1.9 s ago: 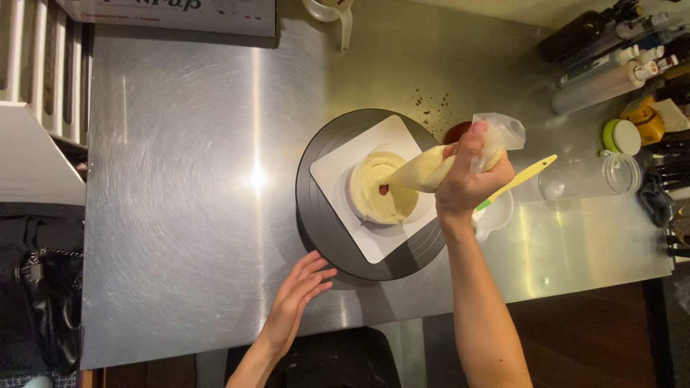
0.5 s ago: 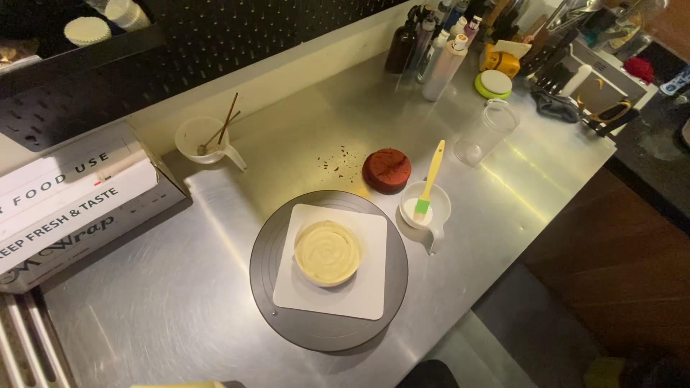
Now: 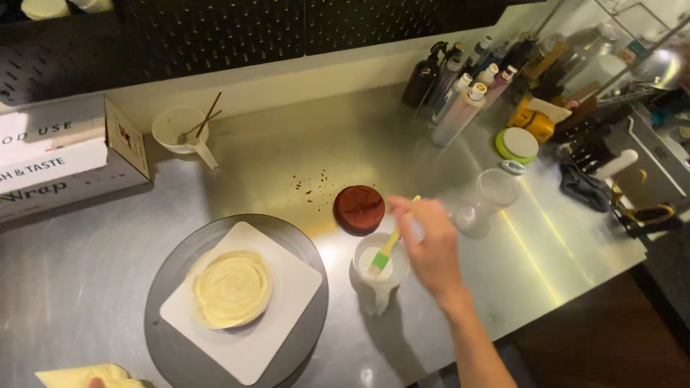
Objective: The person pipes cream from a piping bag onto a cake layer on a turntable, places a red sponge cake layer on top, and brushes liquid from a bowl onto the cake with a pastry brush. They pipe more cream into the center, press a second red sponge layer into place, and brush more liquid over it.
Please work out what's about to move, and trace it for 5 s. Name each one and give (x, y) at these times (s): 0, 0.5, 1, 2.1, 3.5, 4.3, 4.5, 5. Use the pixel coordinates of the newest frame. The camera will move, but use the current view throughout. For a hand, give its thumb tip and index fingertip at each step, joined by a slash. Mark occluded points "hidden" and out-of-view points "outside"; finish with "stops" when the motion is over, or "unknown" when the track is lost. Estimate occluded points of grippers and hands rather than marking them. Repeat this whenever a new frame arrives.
round gray turntable: (236, 305) (230, 312) (226, 316) (234, 316) stops
square white cake board: (240, 302) (234, 309) (230, 314) (239, 312) stops
cream-topped cake in clear collar: (232, 289) (225, 296) (220, 299) (235, 313) stops
red sponge layer with cracked top: (359, 207) (361, 210) (386, 158) (350, 169) (288, 205) stops
porous red sponge layer: hidden hidden (353, 214) (353, 214) (357, 215) (237, 275) (196, 288) (216, 285)
right hand: (395, 215)/(390, 200) (380, 200)/(381, 201) (404, 155)/(401, 143) (368, 183)/(373, 161) (355, 206)/(371, 185) (269, 251)/(278, 221) (254, 256)/(250, 238) (261, 268)/(262, 239)

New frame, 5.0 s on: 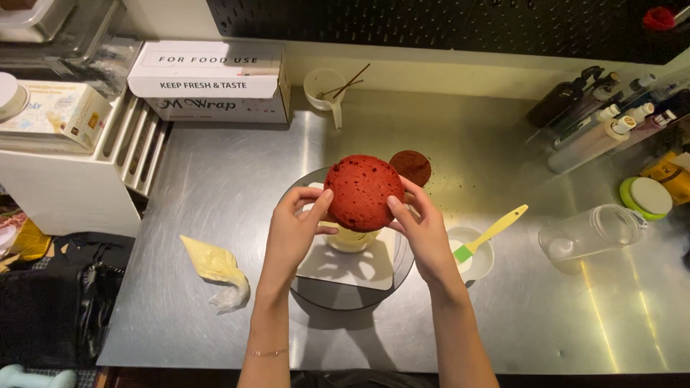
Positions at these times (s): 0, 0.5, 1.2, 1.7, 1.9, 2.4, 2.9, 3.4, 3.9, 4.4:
porous red sponge layer: (363, 193) (352, 190) (354, 192) (352, 196) (364, 189) (346, 214) stops
left hand: (326, 193)/(326, 194) (333, 180)/(326, 165) (312, 169)/(318, 167) (336, 185)/(336, 165) (326, 173)/(328, 171) (326, 207)/(315, 200) (330, 205)/(317, 203) (332, 205)/(315, 198) (332, 211)/(314, 192) (342, 221)/(342, 196)
right hand: (392, 198)/(392, 178) (366, 163)/(353, 155) (386, 187)/(386, 170) (385, 171)/(368, 169) (382, 182)/(384, 169) (371, 220)/(384, 201) (373, 218)/(389, 196) (362, 225)/(379, 196) (363, 232)/(369, 208) (357, 223)/(353, 198)

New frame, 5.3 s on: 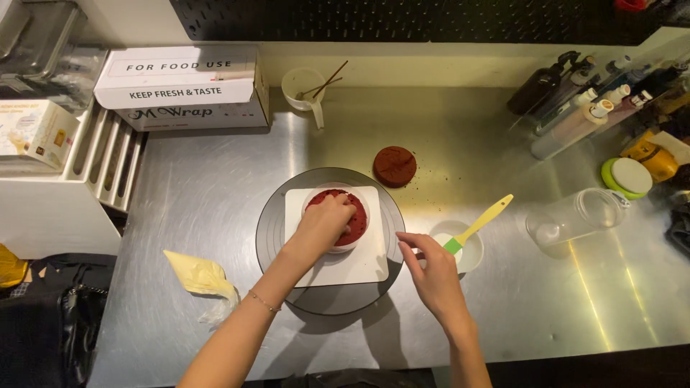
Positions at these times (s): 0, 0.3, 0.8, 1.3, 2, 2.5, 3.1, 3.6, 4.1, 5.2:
white bowl with handle: (457, 246) (457, 246) (457, 246) (457, 246) (454, 255) (467, 273) (266, 249) (242, 248) (248, 237) (275, 221)
yellow and green pastry brush: (479, 224) (479, 224) (479, 224) (479, 224) (474, 236) (534, 245) (407, 181) (378, 183) (383, 187) (356, 196)
left hand: (343, 227)/(345, 217) (267, 189)/(265, 168) (294, 210)/(306, 199) (320, 181)/(316, 194) (464, 292)/(446, 285) (463, 322)/(440, 303) (281, 300)/(268, 302) (259, 296)/(248, 301) (266, 284)/(249, 300) (283, 267)/(271, 258)
right hand: (401, 244)/(399, 234) (334, 223)/(326, 205) (330, 223)/(323, 208) (365, 197)/(357, 199) (468, 236)/(464, 231) (509, 242)/(501, 243) (422, 163)/(408, 175) (374, 173)/(370, 183) (376, 179)/(375, 184) (342, 187)/(339, 195)

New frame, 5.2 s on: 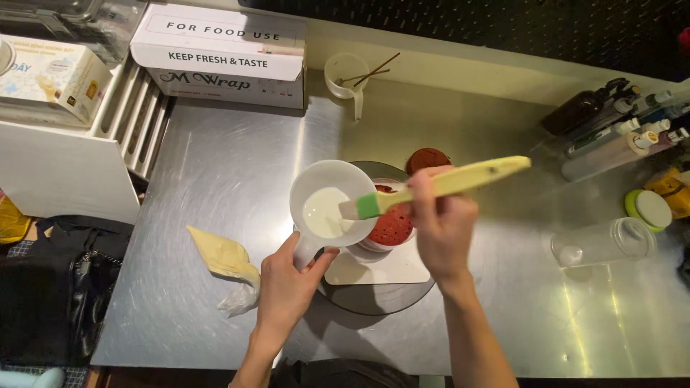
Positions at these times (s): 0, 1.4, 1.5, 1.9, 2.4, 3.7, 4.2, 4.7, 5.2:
white bowl with handle: (334, 203) (301, 212) (299, 210) (300, 210) (308, 212) (295, 210) (301, 211) (298, 212) (304, 214)
yellow and green pastry brush: (433, 188) (433, 187) (431, 185) (467, 204) (456, 206) (443, 232) (439, 232) (430, 200) (431, 197)
left hand: (335, 251)/(319, 241) (309, 261)/(291, 277) (309, 259)/(291, 271) (309, 261)/(291, 272) (317, 262)/(299, 269) (304, 262)/(285, 271) (309, 262)/(290, 272) (307, 263)/(288, 272) (312, 265)/(296, 266)
right hand: (421, 177)/(412, 185) (426, 177)/(418, 186) (431, 174)/(423, 183) (459, 190)/(448, 197) (443, 194)/(434, 202) (449, 222)/(438, 228) (430, 222)/(420, 228) (427, 195)/(430, 199) (428, 192)/(430, 196)

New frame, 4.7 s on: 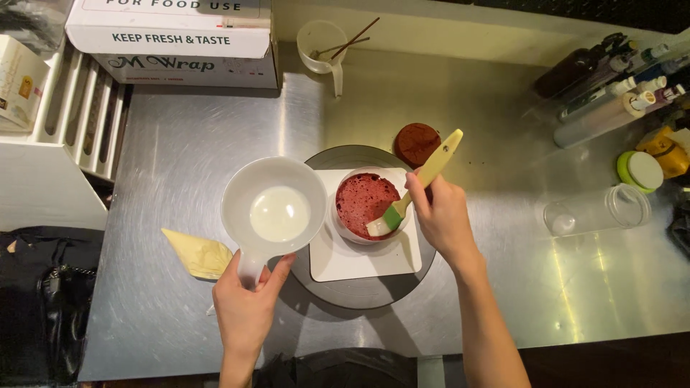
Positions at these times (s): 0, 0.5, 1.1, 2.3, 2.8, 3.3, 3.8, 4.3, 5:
piping bag of cream: (201, 257) (201, 257) (201, 257) (201, 257) (201, 257) (201, 257) (192, 242) (362, 253) (408, 217)
white bowl with handle: (274, 206) (279, 208) (319, 217) (282, 230) (501, 278) (486, 218) (488, 208) (530, 221) (530, 221)
yellow and green pastry brush: (417, 181) (417, 178) (390, 215) (447, 184) (552, 256) (513, 205) (517, 194) (561, 205) (561, 205)
left hand: (290, 258)/(271, 268) (295, 260)/(278, 262) (327, 269)/(303, 263) (297, 282)/(282, 283) (479, 321)/(462, 292) (430, 317)/(435, 327) (199, 229)/(159, 250) (306, 228)/(338, 210) outside/(483, 6)
right hand: (413, 176)/(417, 180) (415, 173)/(416, 176) (370, 207)/(367, 208) (430, 172)/(431, 175) (521, 269)/(511, 246) (504, 215)/(506, 205) (495, 218)/(486, 223) (335, 291)/(357, 210) (435, 142)/(440, 233)

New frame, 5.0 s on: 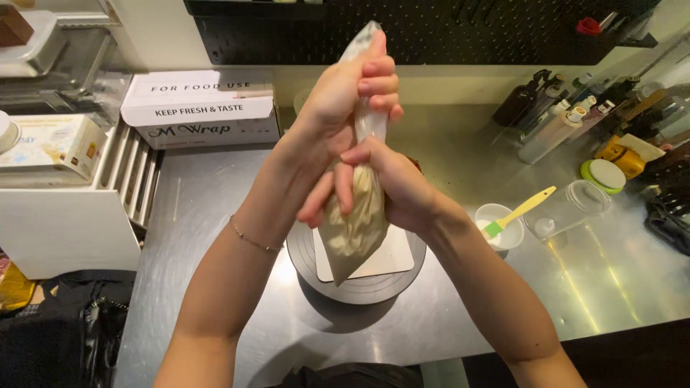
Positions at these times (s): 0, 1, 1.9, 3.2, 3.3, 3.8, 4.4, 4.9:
piping bag of cream: (356, 210) (387, 193) (356, 209) (365, 213) (366, 213) (370, 209) (362, 205) (367, 210)
round gray turntable: (357, 237) (357, 237) (360, 256) stops
square white cake board: (363, 237) (363, 237) (360, 253) stops
cream-topped cake in clear collar: (352, 232) (352, 232) (362, 246) (371, 256) (375, 256) (372, 247) (363, 245) (364, 252)
porous red sponge layer: (348, 215) (348, 215) (365, 237) (373, 247) (376, 248) (374, 239) (365, 236) (367, 244)
left hand: (383, 29)/(374, 76) (394, 269)/(377, 218) (311, 326)/(315, 316) (324, 343)/(328, 324) (321, 347)/(327, 324) (300, 322)/(304, 298) (295, 318)/(301, 295) (293, 318)/(298, 294)
right hand: (351, 150)/(359, 202) (381, 174)/(388, 171) (354, 176)/(352, 190) (372, 179)/(370, 196) (375, 177)/(373, 193) (382, 174)/(379, 186) (376, 170)/(372, 182) (385, 175)/(383, 182)

